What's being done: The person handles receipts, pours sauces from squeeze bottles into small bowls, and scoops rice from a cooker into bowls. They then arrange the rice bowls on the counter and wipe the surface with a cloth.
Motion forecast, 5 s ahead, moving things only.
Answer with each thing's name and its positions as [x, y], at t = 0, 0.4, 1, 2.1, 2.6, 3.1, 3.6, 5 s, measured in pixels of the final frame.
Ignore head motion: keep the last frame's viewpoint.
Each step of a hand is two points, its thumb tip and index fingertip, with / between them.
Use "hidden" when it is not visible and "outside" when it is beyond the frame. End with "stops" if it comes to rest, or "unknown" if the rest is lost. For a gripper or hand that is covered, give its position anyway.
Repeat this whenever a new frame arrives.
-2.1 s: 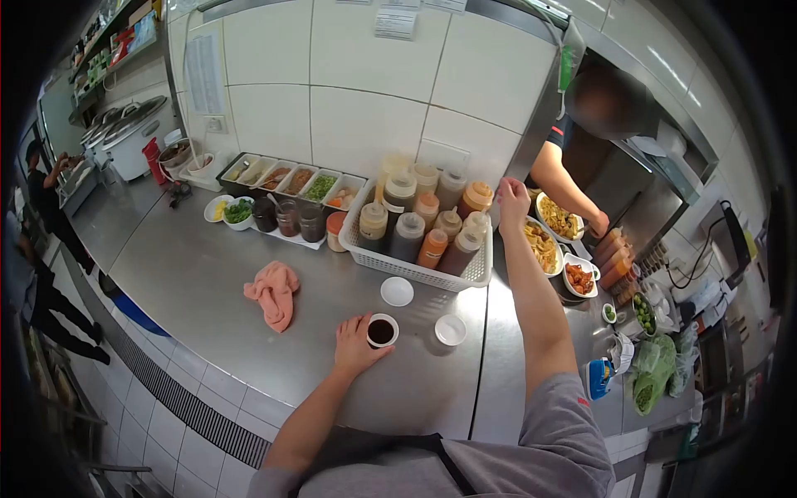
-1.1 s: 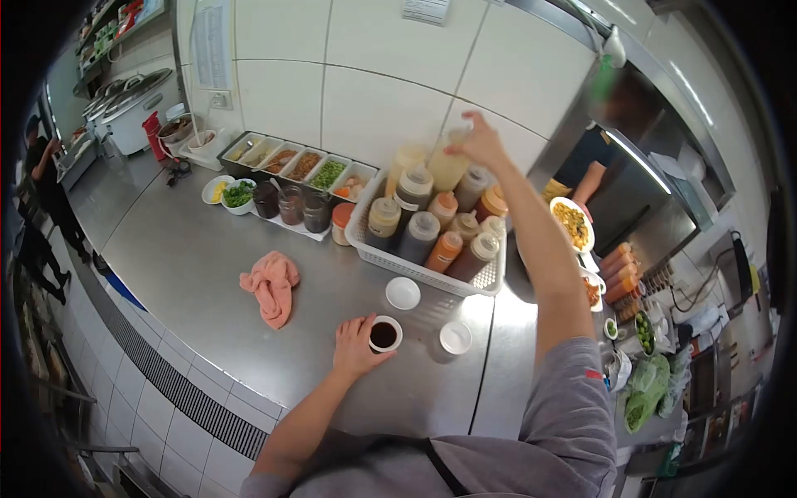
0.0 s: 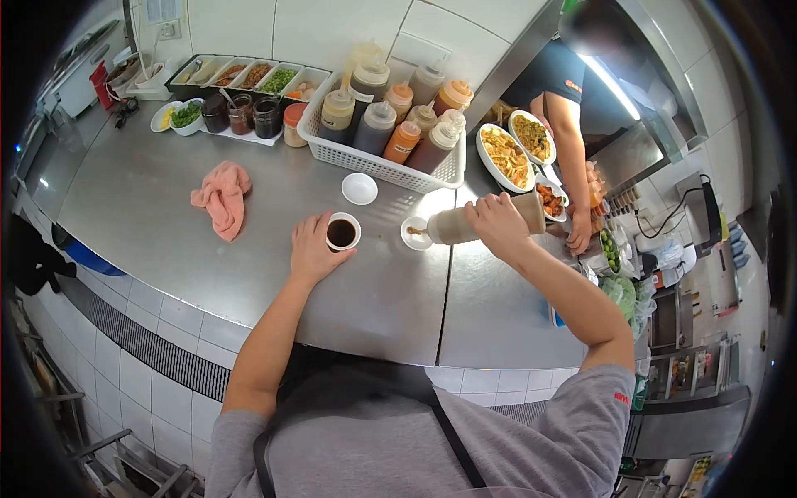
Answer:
squeeze bottle of brown sauce: [479, 220] [489, 220] [480, 253] [400, 45] [401, 73] stops
pink cloth: [223, 197] [223, 197] [223, 197] [223, 197] [223, 197] [223, 197] [258, 288] [390, 304]
left hand: [349, 251]/[330, 214] [350, 251]/[330, 214] [349, 249]/[320, 203] [349, 249]/[319, 206] [349, 248]/[320, 205] [249, 172]/[231, 149] [251, 279]/[251, 280] [347, 248]/[333, 197]
right hand: [485, 223]/[473, 203] [491, 223]/[488, 215] [490, 269]/[494, 244] [387, 51]/[425, 26] [389, 65]/[409, 51] [392, 180]/[395, 162] [322, 298]/[317, 278] [393, 296]/[398, 277]

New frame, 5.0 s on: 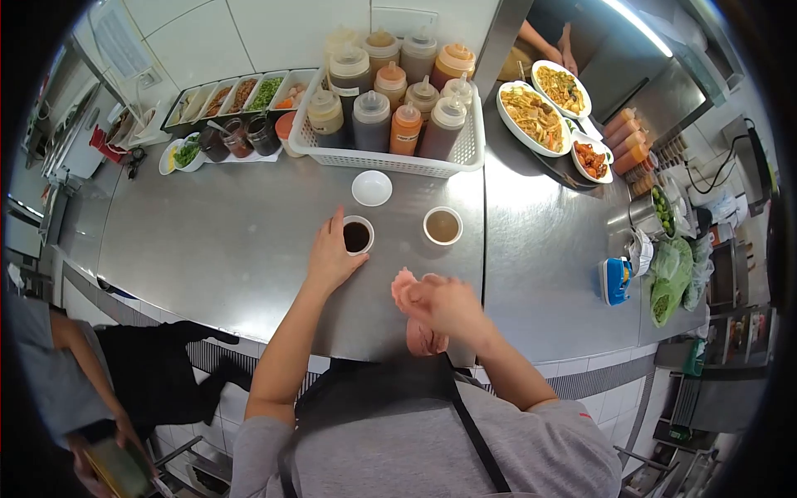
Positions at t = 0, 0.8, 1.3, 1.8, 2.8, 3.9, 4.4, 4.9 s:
small white cup for brown sauce: [442, 225] [485, 152] [486, 155] [486, 155] [486, 155] hidden hidden hidden
empty small white saucer: [371, 188] [371, 188] [403, 218] [681, 252] hidden hidden hidden hidden
pink cloth: [417, 311] [428, 310] [428, 310] [441, 314] [574, 272] hidden [438, 298] [438, 298]
left hand: [365, 258]/[339, 207] [358, 234]/[333, 197] [387, 214]/[380, 211] [460, 318]/[461, 294] [581, 275]/[578, 251] [234, 374]/[215, 356] [150, 289]/[142, 274] [119, 256]/[115, 239]
right hand: [417, 305]/[422, 283] [473, 161]/[494, 136] [451, 262]/[457, 245] [675, 267]/[676, 265] [697, 224]/[690, 219] [158, 157]/[157, 144] [173, 117]/[180, 103] [170, 113]/[178, 100]

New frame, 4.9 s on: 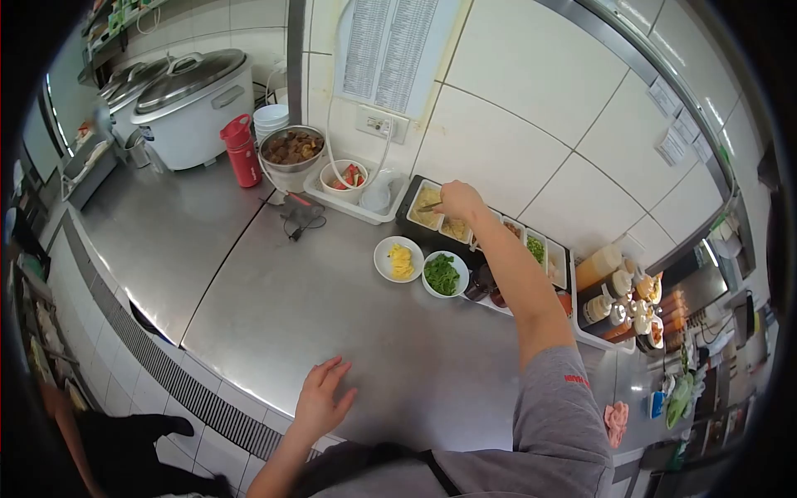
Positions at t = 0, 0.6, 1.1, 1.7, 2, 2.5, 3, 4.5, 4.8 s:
small white cup of dark sauce: [579, 389] [579, 389] [579, 389] [579, 389] [579, 389] [579, 389] [579, 389] [617, 353] [616, 354]
small metal tongs: [431, 207] [456, 206] [631, 232] [590, 398] [596, 390] [469, 223] [446, 215] stops
left hand: [355, 393]/[349, 366] [350, 393]/[346, 366] [379, 407]/[383, 382] [436, 422]/[449, 400] [434, 426]/[446, 405] [419, 426]/[427, 403] [458, 433]/[463, 412] [578, 459]/[582, 444] [587, 453]/[591, 437]
right hand: [436, 213]/[450, 203] [462, 208]/[467, 219] [636, 258]/[618, 255] [594, 406]/[598, 412] [600, 400]/[610, 400] [475, 231]/[489, 220] [564, 346]/[574, 335] [622, 369]/[638, 354] [622, 418]/[626, 406]

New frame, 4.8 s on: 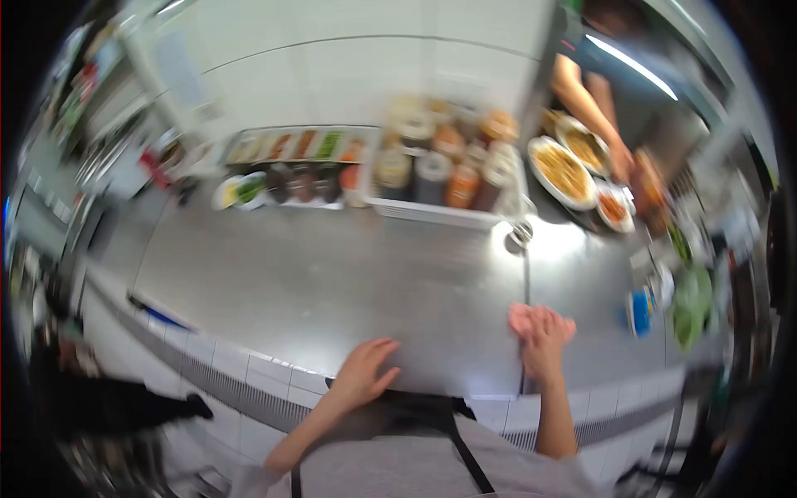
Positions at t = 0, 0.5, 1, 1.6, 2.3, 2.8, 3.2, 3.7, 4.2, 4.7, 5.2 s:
pink cloth: [538, 324] [409, 305] [415, 303] [422, 300] stops
white rice bowl: hidden hidden [100, 185] [154, 140] [115, 170] [126, 222] [126, 222] [126, 222] [118, 228] [99, 229] [95, 223]
white rice bowl: hidden hidden hidden hidden [137, 149] [137, 149] [175, 142] [110, 192] [110, 222] [95, 223] [91, 218]
left hand: [397, 370]/[396, 344] [280, 364]/[270, 341] [132, 366]/[126, 355] [103, 289]/[100, 280] [109, 271]/[108, 263] [109, 270]/[108, 261] [103, 271]/[103, 264] [102, 271]/[101, 262] [83, 291]/[83, 284] [73, 284]/[72, 279] [66, 257]/[66, 254]
right hand: [531, 329]/[535, 310] [354, 286]/[349, 275] [145, 268]/[142, 261] [163, 149]/[164, 142] [114, 182]/[115, 177] [112, 179]/[113, 176] [170, 145]/[173, 142] [103, 199]/[104, 197] [104, 233]/[103, 232] [86, 222]/[88, 221] [90, 148]/[93, 145]

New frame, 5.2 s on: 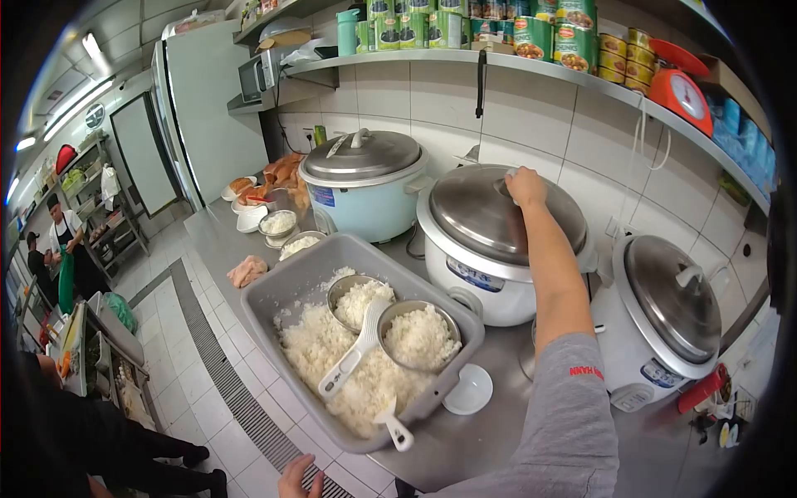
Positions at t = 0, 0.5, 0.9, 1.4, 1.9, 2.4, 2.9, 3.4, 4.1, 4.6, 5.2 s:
white rice bowl: [467, 388] [467, 388] [467, 388] [467, 388] [468, 387] [485, 463] [331, 393] [339, 304] [336, 307] [366, 296] [488, 208]
steel rice cooker lid: [504, 212] [550, 212] [671, 294] [654, 279] stops
white rice paddle: [565, 334] [565, 334] [565, 334] [565, 334] [565, 334] [560, 334] [585, 322] [534, 194] [511, 225] [510, 255] [518, 185]
left hand: [323, 476]/[315, 458] [306, 391]/[307, 378] [345, 388]/[349, 376] [390, 463]/[392, 450] [490, 476]/[498, 466] [439, 452]/[488, 446] [278, 407]/[326, 370] [298, 299]/[338, 281] [296, 302]/[335, 286] [324, 287]/[365, 275] [461, 188]/[483, 197]
right hand: [513, 178]/[520, 180] [572, 167]/[583, 168] [683, 251]/[693, 252] [663, 245]/[671, 243] [485, 412]/[481, 403] [571, 343]/[567, 336] [611, 331]/[610, 326] [544, 194]/[542, 192] [521, 223]/[516, 219] [522, 257]/[513, 247] [536, 191]/[531, 183]

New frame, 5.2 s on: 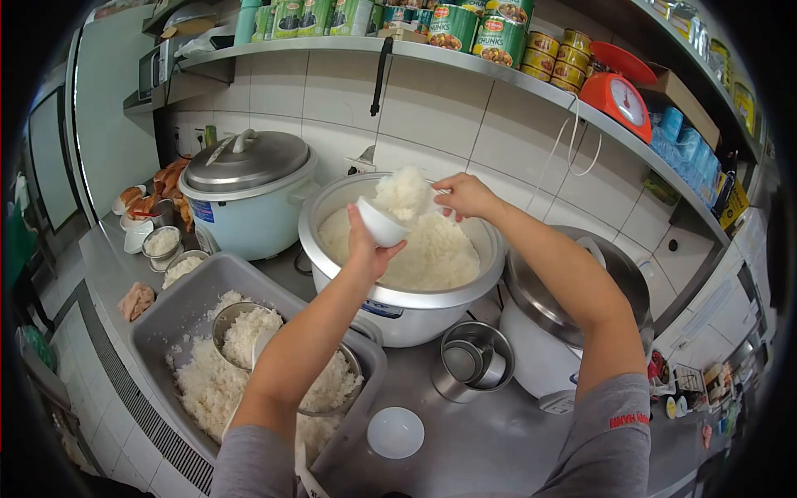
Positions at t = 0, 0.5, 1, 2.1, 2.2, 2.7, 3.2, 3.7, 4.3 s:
white rice bowl: [381, 222] [356, 194] [327, 209] [392, 210] [400, 214] [380, 213] [342, 217] [343, 224] [328, 238]
white rice paddle: [417, 193] [433, 203] [421, 250] [420, 192] [421, 202] [421, 181] [453, 272] [413, 262] [349, 223]
left hand: [348, 201]/[375, 208] [321, 176]/[356, 184] [292, 194]/[331, 197] [351, 200]/[380, 203] [363, 205]/[391, 204] [345, 202]/[377, 198] [306, 202]/[340, 195] [307, 212]/[337, 200] [289, 225]/[321, 210]
right hand: [439, 201]/[433, 191] [445, 202]/[443, 198] [436, 248]/[430, 242] [439, 207]/[430, 187] [442, 223]/[429, 196] [459, 211]/[447, 193] [472, 269]/[467, 263] [435, 263]/[436, 267] [392, 258]/[377, 230]

